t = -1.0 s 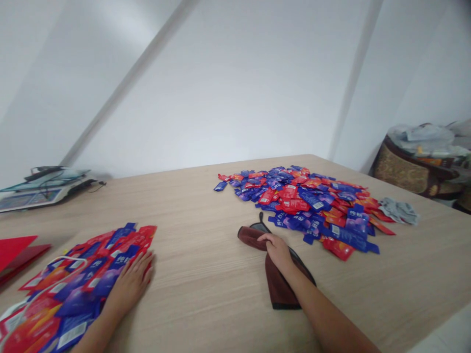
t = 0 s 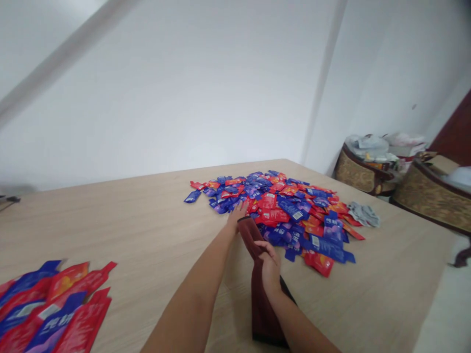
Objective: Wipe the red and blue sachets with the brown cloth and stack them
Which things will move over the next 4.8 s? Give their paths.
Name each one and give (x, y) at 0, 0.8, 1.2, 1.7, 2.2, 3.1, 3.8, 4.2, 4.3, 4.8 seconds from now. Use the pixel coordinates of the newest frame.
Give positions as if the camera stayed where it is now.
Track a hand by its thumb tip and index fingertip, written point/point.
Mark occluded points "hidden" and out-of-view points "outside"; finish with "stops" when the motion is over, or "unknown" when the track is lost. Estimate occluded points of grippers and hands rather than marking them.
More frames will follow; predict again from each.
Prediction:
brown cloth: (261, 284) (262, 294) (240, 347) (250, 306) (242, 297) (246, 337) outside (253, 316) (248, 328) (239, 338)
red sachet: (247, 207) (219, 271) (222, 289) (220, 303) (214, 300) (210, 313) (227, 292) (212, 295) (213, 301) hidden
left hand: (248, 217)/(247, 206) (229, 302)/(224, 274) outside/(238, 319) (226, 345)/(231, 308) (207, 342)/(226, 316) (197, 329)/(206, 303) (201, 320)/(209, 307) (215, 312)/(218, 338) (215, 315)/outside outside/(234, 313)
right hand: (262, 256)/(255, 245) (257, 262)/(248, 248) (224, 323)/(199, 319) (237, 271)/(222, 260) (230, 269)/(215, 259) (218, 309)/(204, 305) (236, 315)/(225, 328) (255, 279)/(243, 270) (248, 287)/(233, 281) (219, 305)/(199, 303)

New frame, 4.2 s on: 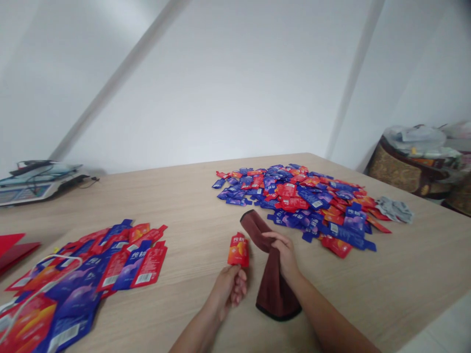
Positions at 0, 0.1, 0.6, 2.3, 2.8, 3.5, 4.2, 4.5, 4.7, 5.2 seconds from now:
brown cloth: (271, 268) (267, 274) (259, 283) (270, 289) (268, 278) (267, 263) stops
red sachet: (238, 251) (240, 254) hidden (243, 243) (248, 250) (245, 251) (152, 252) (129, 258) (126, 255) (152, 254)
left hand: (241, 262)/(243, 279) (242, 263)/(242, 290) (257, 296)/(255, 269) (241, 273)/(244, 265) (247, 274)/(249, 252) (253, 272)/(253, 255) (164, 264)/(163, 252) (137, 268)/(137, 254) (135, 266)/(133, 255) (194, 238)/(191, 226)
right hand: (274, 244)/(263, 236) (267, 248)/(256, 242) (244, 260)/(229, 256) (255, 257)/(243, 260) unknown

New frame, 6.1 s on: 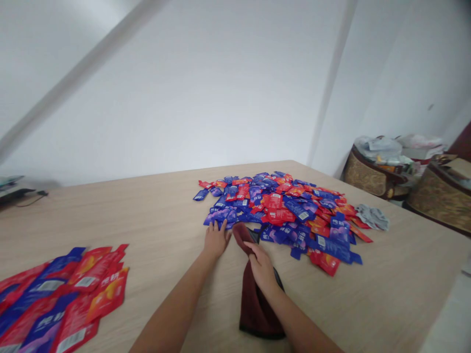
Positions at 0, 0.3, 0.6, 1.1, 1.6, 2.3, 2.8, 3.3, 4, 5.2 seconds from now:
brown cloth: (254, 284) (255, 287) (249, 298) (249, 330) (251, 318) (251, 310) (261, 299) (271, 288) (250, 300) (250, 287)
blue sachet: (216, 221) (217, 255) (217, 273) (229, 271) (227, 293) (225, 291) (235, 284) (226, 279) (221, 282) (228, 283)
left hand: (230, 232)/(225, 219) (237, 282)/(231, 258) (224, 297)/(222, 274) (235, 326)/(232, 294) (238, 333)/(234, 298) (237, 327)/(234, 296) (237, 308)/(227, 285) (213, 282)/(217, 288) (229, 322)/(233, 297) (232, 324)/(236, 301)
right hand: (254, 257)/(244, 244) (259, 256)/(250, 243) (246, 267)/(233, 255) (233, 293)/(215, 290) (241, 282)/(224, 277) (237, 283)/(223, 275) unknown

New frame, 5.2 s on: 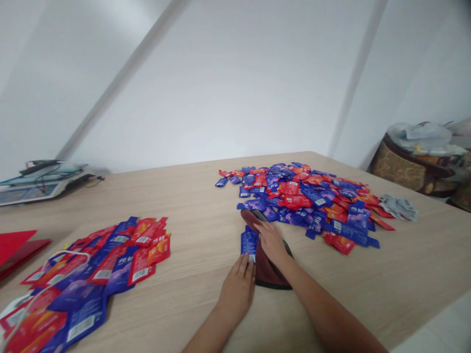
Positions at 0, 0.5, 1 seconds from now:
brown cloth: (266, 255) (270, 282) hidden
left hand: (251, 278)/(254, 263) (241, 262)/(245, 256) (251, 264)/(243, 243)
right hand: (262, 235)/(252, 224) (257, 251)/(245, 255) unknown

